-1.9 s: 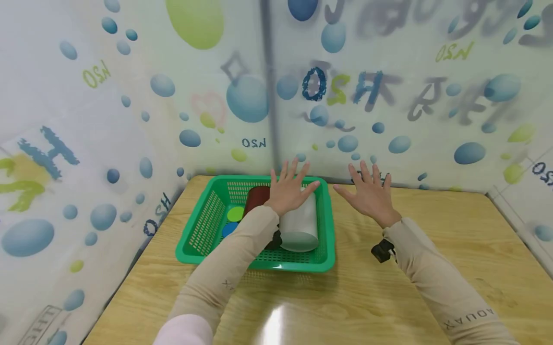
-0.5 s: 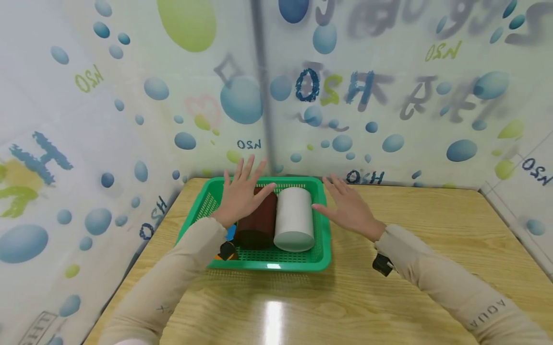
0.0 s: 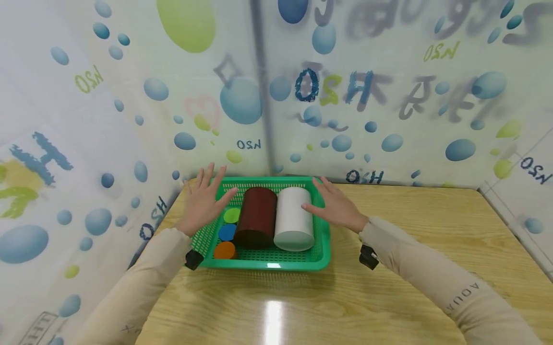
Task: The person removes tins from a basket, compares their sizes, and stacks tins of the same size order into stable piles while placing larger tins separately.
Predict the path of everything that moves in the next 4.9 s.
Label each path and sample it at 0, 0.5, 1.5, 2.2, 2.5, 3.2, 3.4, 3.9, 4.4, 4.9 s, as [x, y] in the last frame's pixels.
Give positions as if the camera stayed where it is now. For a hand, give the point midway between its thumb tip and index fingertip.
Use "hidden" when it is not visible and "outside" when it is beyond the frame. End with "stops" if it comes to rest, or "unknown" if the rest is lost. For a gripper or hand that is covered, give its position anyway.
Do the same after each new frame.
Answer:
left hand: [227, 178] [199, 186] [192, 207] stops
right hand: [304, 192] [295, 188] [290, 190] [289, 196] [288, 198] stops

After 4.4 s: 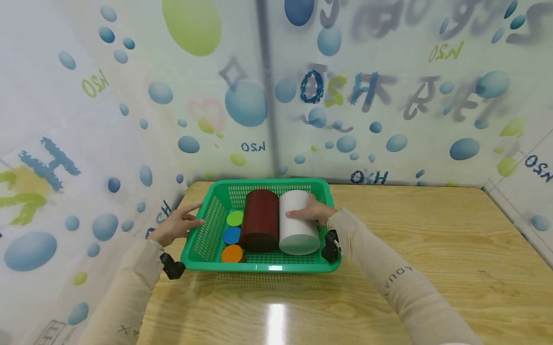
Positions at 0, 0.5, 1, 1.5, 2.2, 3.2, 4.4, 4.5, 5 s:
large white tin: [299, 222] [298, 222] [298, 222] [296, 218] [294, 206] [345, 186] [439, 187] [442, 189] [443, 194]
right hand: [296, 203] [296, 203] [295, 202] [291, 200] [300, 187] [357, 170] [454, 185] stops

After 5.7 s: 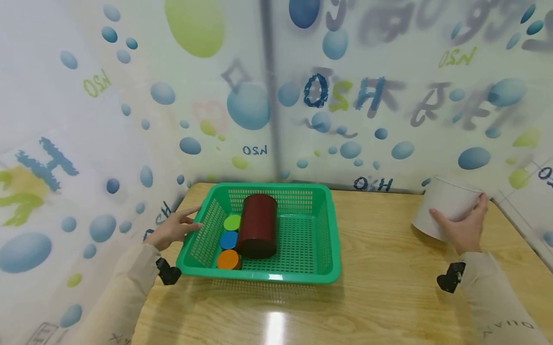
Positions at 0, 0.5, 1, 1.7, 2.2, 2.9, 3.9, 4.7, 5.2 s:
right hand: [453, 199] [457, 207] [450, 212] [453, 215] [454, 220] [375, 195] [273, 193] [260, 205] [255, 209]

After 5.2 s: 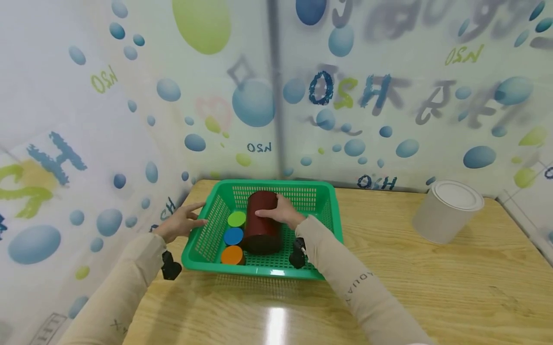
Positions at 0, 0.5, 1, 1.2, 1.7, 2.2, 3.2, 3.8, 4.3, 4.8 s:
large dark red tin: [263, 222] [270, 223] [274, 222] [274, 223] [279, 223] [281, 224] [302, 200] [349, 190] [411, 213] [470, 228]
right hand: [259, 206] [263, 208] [276, 201] [277, 200] [278, 204] [275, 207] [303, 180] [356, 171] [427, 194] [486, 211]

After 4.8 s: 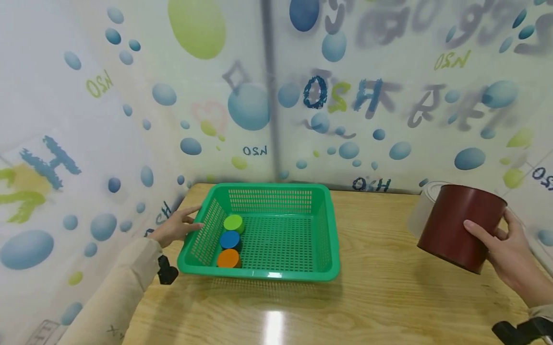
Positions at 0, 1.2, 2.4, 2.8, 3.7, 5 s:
large dark red tin: [461, 228] [481, 253] [472, 249] stops
right hand: [477, 211] [492, 244] [474, 252] [475, 252] [497, 264] [351, 187]

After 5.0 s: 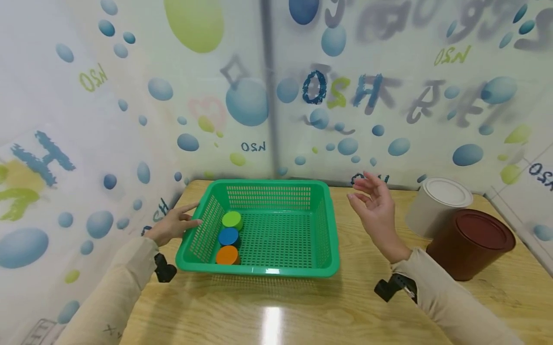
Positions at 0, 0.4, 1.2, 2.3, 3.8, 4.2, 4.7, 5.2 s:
small green tin: [232, 221] [232, 221] [232, 221] [231, 220] [235, 220] [239, 221] [246, 225] [247, 226]
right hand: [351, 184] [305, 172] [246, 187] [230, 216] [231, 220] [235, 220] [241, 225] [244, 223]

